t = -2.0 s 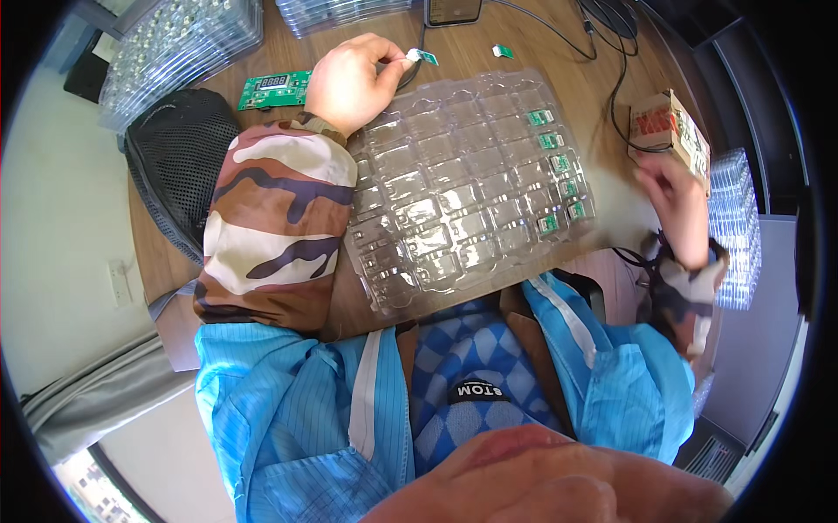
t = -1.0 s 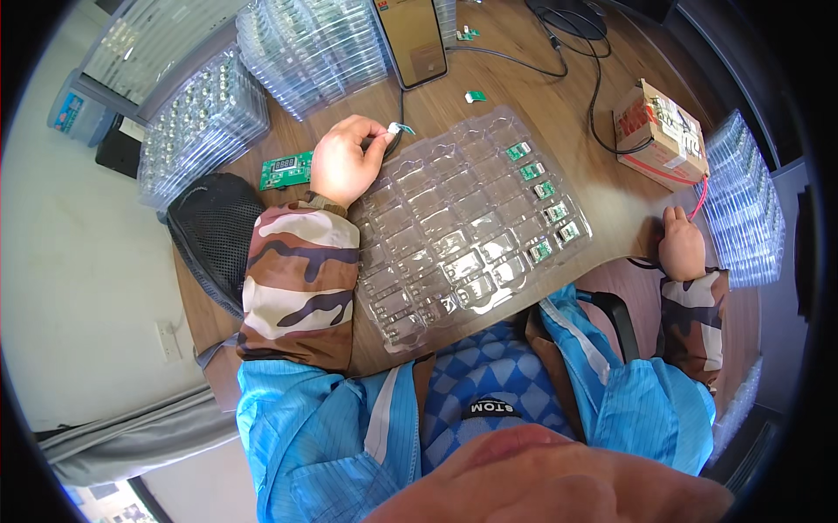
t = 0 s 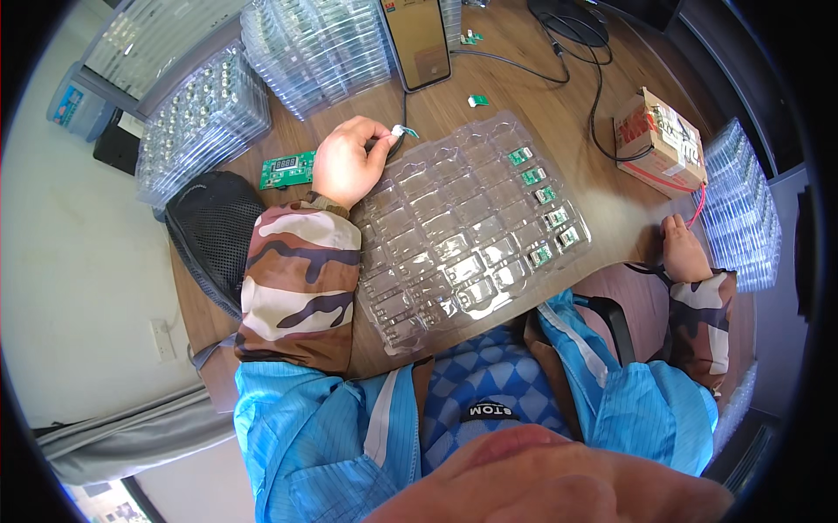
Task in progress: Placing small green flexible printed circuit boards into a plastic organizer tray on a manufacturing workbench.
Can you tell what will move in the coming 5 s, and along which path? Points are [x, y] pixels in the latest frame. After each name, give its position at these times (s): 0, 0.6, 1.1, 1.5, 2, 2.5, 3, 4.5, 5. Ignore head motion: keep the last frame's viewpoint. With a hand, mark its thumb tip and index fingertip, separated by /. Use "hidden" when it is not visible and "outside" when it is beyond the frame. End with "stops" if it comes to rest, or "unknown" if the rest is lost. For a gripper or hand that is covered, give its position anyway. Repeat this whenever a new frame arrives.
small green circuit board with white connector: [478, 101] [478, 101] [478, 101] [482, 101] [533, 176] [770, 225] [760, 225] hidden hidden
small green circuit board with white connector: [406, 131] [412, 137] [415, 138] [416, 138] [384, 141] [365, 141] [369, 139] [411, 137] [406, 138]
black test cable with white plug: [394, 136] [400, 141] [402, 143] [403, 142] [375, 142] [355, 139] [360, 136] [401, 141] [394, 141]
left hand: [392, 138]/[383, 139] [399, 144]/[389, 144] [401, 144]/[392, 146] [397, 143]/[389, 142] [368, 144]/[364, 144] [353, 140]/[350, 140] [358, 138]/[354, 139] [396, 142]/[388, 138] [392, 143]/[384, 140]
right hand: [668, 242]/[668, 231] [448, 71]/[451, 43] [456, 47]/[461, 22] [487, 109]/[479, 96] [524, 196]/[515, 172] [765, 222]/[769, 217] [755, 223]/[758, 223] [543, 187]/[539, 181] [585, 143]/[561, 137]

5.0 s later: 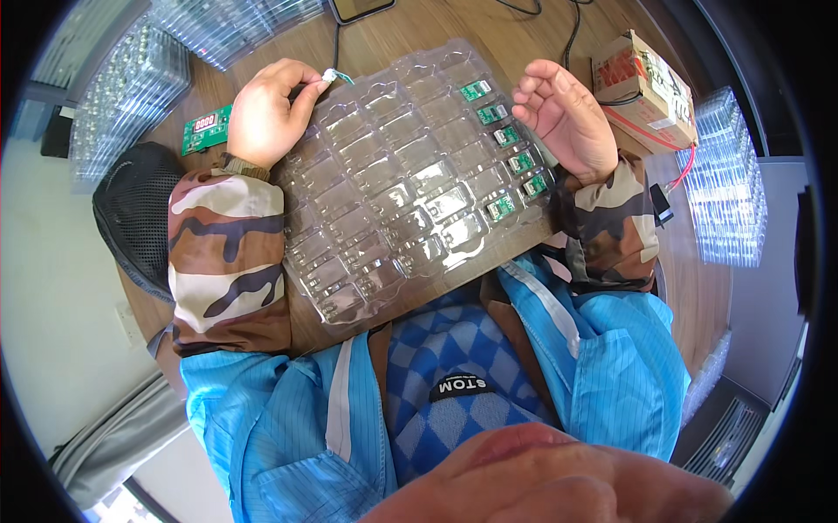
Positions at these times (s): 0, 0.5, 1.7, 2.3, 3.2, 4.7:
small green circuit board with white connector: [500, 207] [500, 207] [508, 188] [393, 69] [383, 82] [383, 82]
right hand: [559, 81]/[528, 72] [532, 103]/[511, 80] [515, 198]/[509, 180] [405, 69]/[397, 56] [574, 134]/[576, 124] [553, 152]/[558, 149]

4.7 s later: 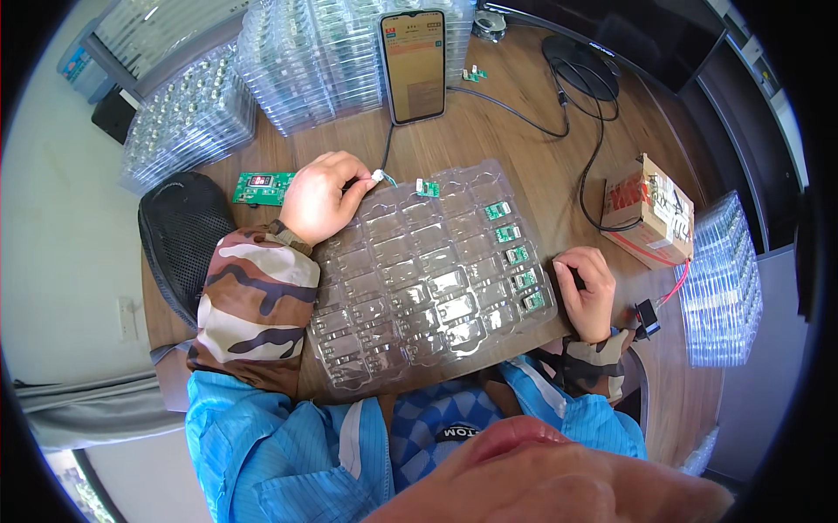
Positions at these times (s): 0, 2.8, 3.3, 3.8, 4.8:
small green circuit board with white connector: [386, 178] hidden hidden [381, 177] [405, 153]
black test cable with white plug: [375, 179] hidden hidden [370, 179] [393, 155]
right hand: [559, 264]/[564, 262] [642, 314]/[647, 298] [640, 315]/[647, 301] [641, 315]/[646, 301] [409, 139]/[419, 146]

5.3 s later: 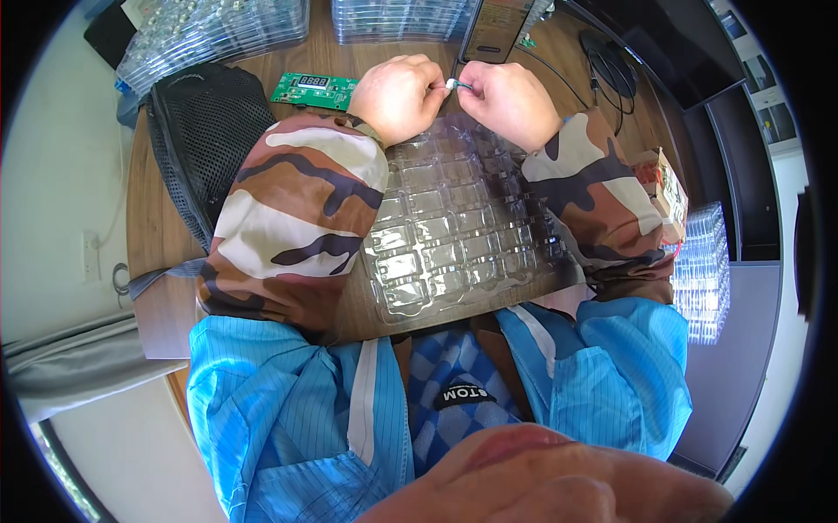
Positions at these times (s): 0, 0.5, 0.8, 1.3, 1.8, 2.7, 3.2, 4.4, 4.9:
small green circuit board with white connector: [460, 85] [489, 63] [516, 95] hidden hidden hidden [528, 104] stops
small green circuit board with white connector: [498, 122] [498, 122] [498, 122] [490, 120] [463, 87] [473, 93] [464, 95] stops
black test cable with white plug: [446, 88] [446, 93] [446, 93] [446, 92] [450, 91] [452, 91] [435, 90] [427, 95] [427, 94]
left hand: [442, 91]/[434, 86] [440, 96]/[430, 92] [439, 97]/[428, 93] [438, 94]/[430, 89] [441, 95]/[433, 90] [448, 92]/[438, 89] [433, 90]/[422, 84] [425, 97]/[416, 94] [426, 95]/[416, 92]
right hand: [463, 91]/[468, 84] [494, 68]/[499, 68] [523, 95]/[528, 98] [499, 126]/[497, 115] [469, 94]/[463, 87] [467, 99]/[466, 87] [637, 273]/[648, 262] [625, 275]/[628, 265] [627, 275]/[629, 265]

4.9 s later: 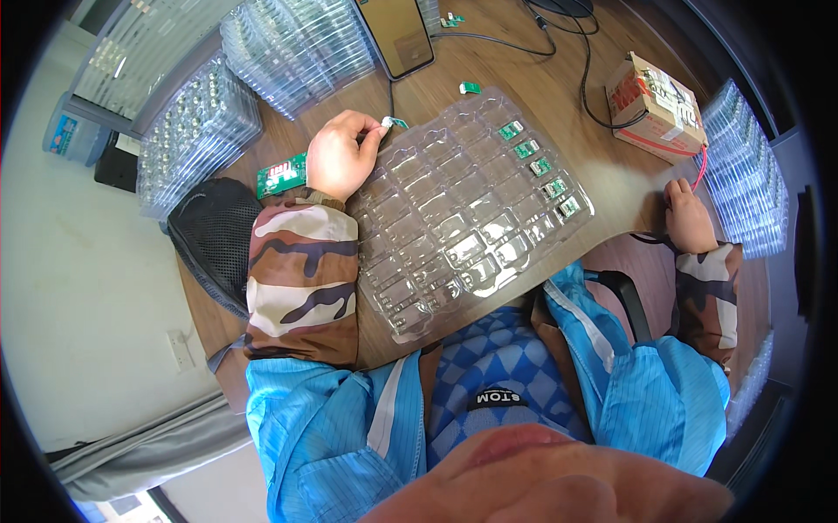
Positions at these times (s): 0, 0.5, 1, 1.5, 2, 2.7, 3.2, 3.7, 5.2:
small green circuit board with white connector: [470, 88] [470, 88] [470, 88] [470, 88] [471, 77] [770, 165] [773, 192] hidden hidden
small green circuit board with white connector: [395, 123] [395, 126] [402, 129] [406, 130] [402, 126] [363, 136] [360, 135] [366, 132] [397, 130]
black test cable with white plug: [384, 127] [384, 130] [390, 134] [394, 134] [390, 130] [353, 136] [351, 135] [358, 135] [386, 135]
left hand: [382, 128]/[374, 130] [381, 132]/[373, 134] [387, 137]/[380, 139] [390, 138]/[383, 140] [386, 132]/[379, 133] [349, 136]/[347, 138] [348, 135]/[345, 138] [355, 134]/[352, 136] [382, 138]/[375, 138]
right hand: [675, 207]/[673, 196] [649, 164]/[664, 149] [411, 51]/[412, 15] [444, 47]/[443, 20] [475, 89]/[476, 79] [759, 163]/[758, 150] [767, 197]/[768, 193] [793, 196]/[793, 185] [520, 137]/[523, 125]

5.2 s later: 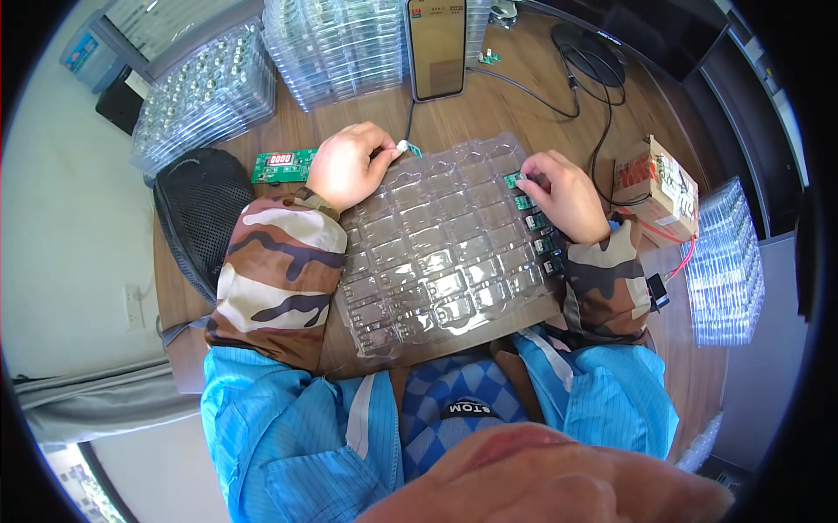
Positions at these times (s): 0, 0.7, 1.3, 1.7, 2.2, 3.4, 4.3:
right hand: [524, 185]/[530, 175] [516, 191]/[526, 181] [519, 175]/[526, 168] [519, 172]/[527, 168] [523, 168]/[528, 165] unknown

